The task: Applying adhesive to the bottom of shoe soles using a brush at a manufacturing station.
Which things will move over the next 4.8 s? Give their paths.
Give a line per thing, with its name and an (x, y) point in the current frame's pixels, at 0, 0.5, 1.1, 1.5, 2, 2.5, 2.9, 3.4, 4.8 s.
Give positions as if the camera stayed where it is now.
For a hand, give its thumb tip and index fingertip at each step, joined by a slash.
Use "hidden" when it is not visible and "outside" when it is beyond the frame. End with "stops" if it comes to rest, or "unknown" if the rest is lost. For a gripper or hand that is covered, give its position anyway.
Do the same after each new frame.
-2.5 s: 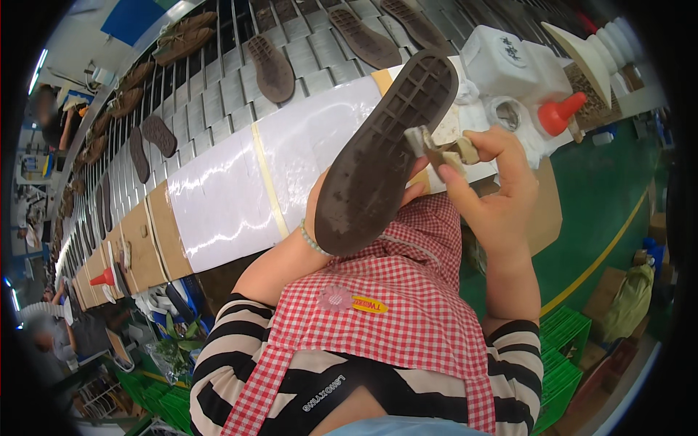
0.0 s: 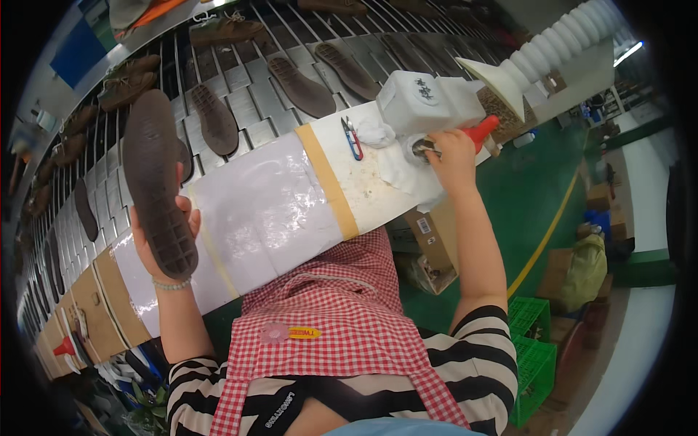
metal clip glue brush: (426, 148) (428, 151) (301, 204) (285, 255) (282, 283) (307, 265) (303, 270) (310, 242) (421, 142)
brown rubber shoe sole: (158, 183) (260, 213) (287, 223) (281, 211) (272, 215) (276, 220) (266, 211) (274, 214) (252, 192)
left hand: (135, 208)/(159, 165) (245, 206)/(277, 191) (269, 222)/(310, 218) (270, 212)/(300, 203) (269, 208)/(296, 201) (272, 203)/(305, 195) (258, 197)/(293, 180) (265, 204)/(300, 189) (234, 203)/(259, 178)
right hand: (433, 151)/(437, 134) (430, 165)/(436, 141) (331, 212)/(311, 191) (313, 259)/(293, 244) (307, 284)/(291, 277) (333, 273)/(312, 259) (318, 285)/(318, 249) (325, 259)/(329, 230) (424, 153)/(436, 131)

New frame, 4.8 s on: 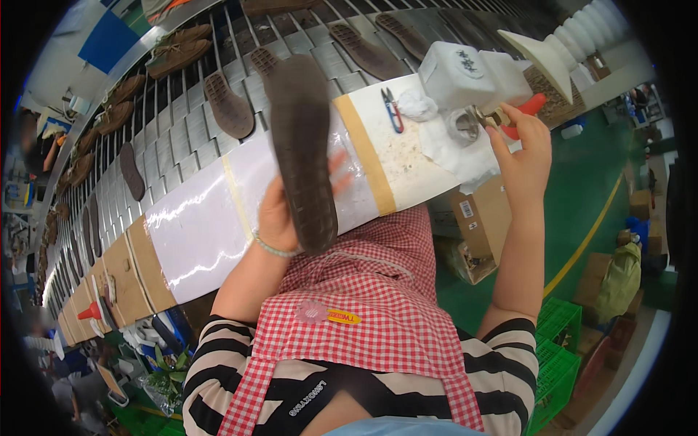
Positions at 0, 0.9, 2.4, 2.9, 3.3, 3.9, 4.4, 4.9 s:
metal clip glue brush: (487, 118) (492, 134) (325, 255) (325, 242) (331, 239) (352, 211) (361, 204) (382, 168)
brown rubber shoe sole: (303, 153) (299, 187) (343, 175) (350, 180) (353, 182) (325, 160) (332, 161) (335, 170)
left hand: (281, 167)/(311, 142) (254, 177)/(309, 166) (321, 157)/(350, 140) (332, 168)/(361, 154) (331, 168)/(365, 156) (297, 148)/(339, 132) (300, 157)/(337, 135) (344, 174)/(344, 148)
right hand: (490, 130)/(504, 108) (500, 142)/(506, 123) (354, 254)/(328, 236) (359, 245)/(334, 231) (367, 241)/(344, 228) (363, 231)/(370, 201) (380, 213)/(385, 182) (394, 189)/(404, 156)

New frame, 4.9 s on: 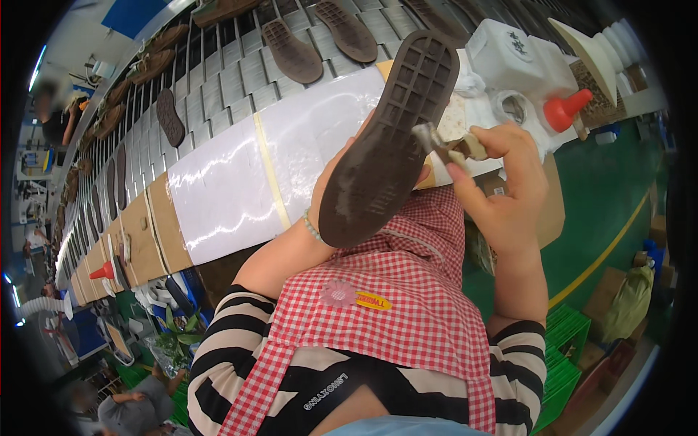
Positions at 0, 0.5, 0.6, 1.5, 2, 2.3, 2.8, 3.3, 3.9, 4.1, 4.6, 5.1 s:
metal clip glue brush: (447, 145) (370, 210) (380, 194) (431, 106) (433, 156) (431, 134) (435, 92) (534, 107) (531, 116) (535, 115) (559, 120) (415, 141)
brown rubber shoe sole: (389, 140) (396, 139) (399, 143) (394, 154) (251, 87) (236, 79) stops
brown rubber shoe sole: (170, 118) (170, 118) (170, 118) (170, 118) (170, 118) (165, 105) (151, 113) (202, 125) (325, 138) (327, 143) (371, 157) (385, 176)
left hand: (406, 144)/(402, 117) (377, 135)/(409, 118) (385, 144)/(402, 119) (381, 143)/(405, 111) (223, 84)/(239, 71) (201, 84)/(182, 83) (170, 111)/(171, 102) (191, 128)/(224, 86) (289, 132)/(333, 106) (292, 138)/(334, 113) (349, 144)/(396, 135) (359, 176)/(404, 173)
right hand: (456, 169)/(474, 135) (394, 222)/(389, 186) (398, 209)/(393, 171) (454, 136)/(458, 94) (451, 176)/(455, 141) (444, 150)/(447, 115) (441, 107)/(450, 69) (543, 121)/(551, 95) (534, 123)/(538, 104) (537, 123)/(544, 104) (563, 137)/(570, 111) (452, 160)/(437, 127)

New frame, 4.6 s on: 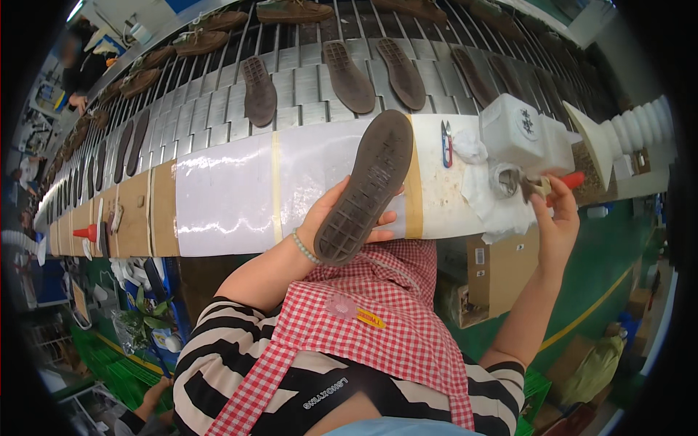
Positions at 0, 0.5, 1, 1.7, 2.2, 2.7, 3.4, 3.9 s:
metal clip glue brush: (531, 184) (403, 182) (368, 226) (346, 267) (387, 247) (379, 250) (413, 216) (429, 202)
brown rubber shoe sole: (366, 187) (374, 205) (369, 190) (366, 192) (359, 187) (358, 186) (369, 195) (370, 203)
left hand: (349, 174)/(389, 175) (351, 202)/(389, 207) (357, 183)/(393, 186) (360, 178)/(399, 182) (351, 165)/(399, 173) (350, 166)/(394, 165) (350, 182)/(397, 189) (344, 189)/(391, 200)
right hand: (531, 199)/(543, 178) (429, 202)/(421, 174) (392, 241)/(381, 215) (376, 277)/(360, 263) (402, 269)/(408, 235) (388, 268)/(404, 240) (418, 234)/(437, 208) (442, 219)/(457, 191)

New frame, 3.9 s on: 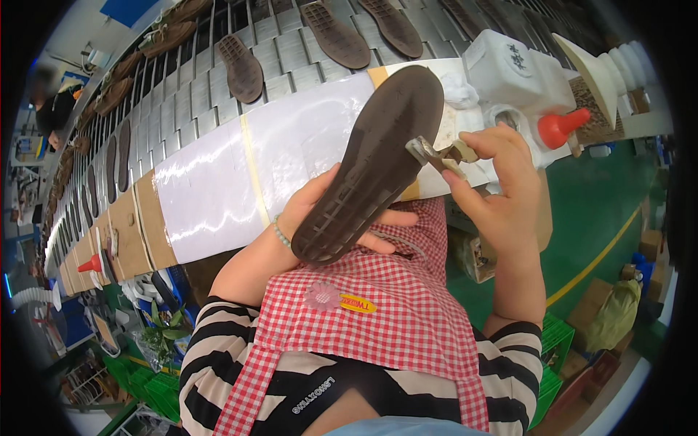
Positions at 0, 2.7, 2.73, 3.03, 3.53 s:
metal clip glue brush: (438, 155) (337, 240) (337, 244) (338, 244) (350, 253)
brown rubber shoe sole: (371, 166) (358, 157) (358, 157) (360, 161) (365, 173)
left hand: (339, 155)/(393, 159) (332, 134)/(382, 132) (335, 132)/(385, 131) (338, 133)/(388, 130) (347, 140)/(392, 143)
right hand: (455, 172)/(468, 139) (367, 240)/(348, 220) (367, 245)/(346, 225) (373, 247)/(348, 227) (381, 254)/(357, 241)

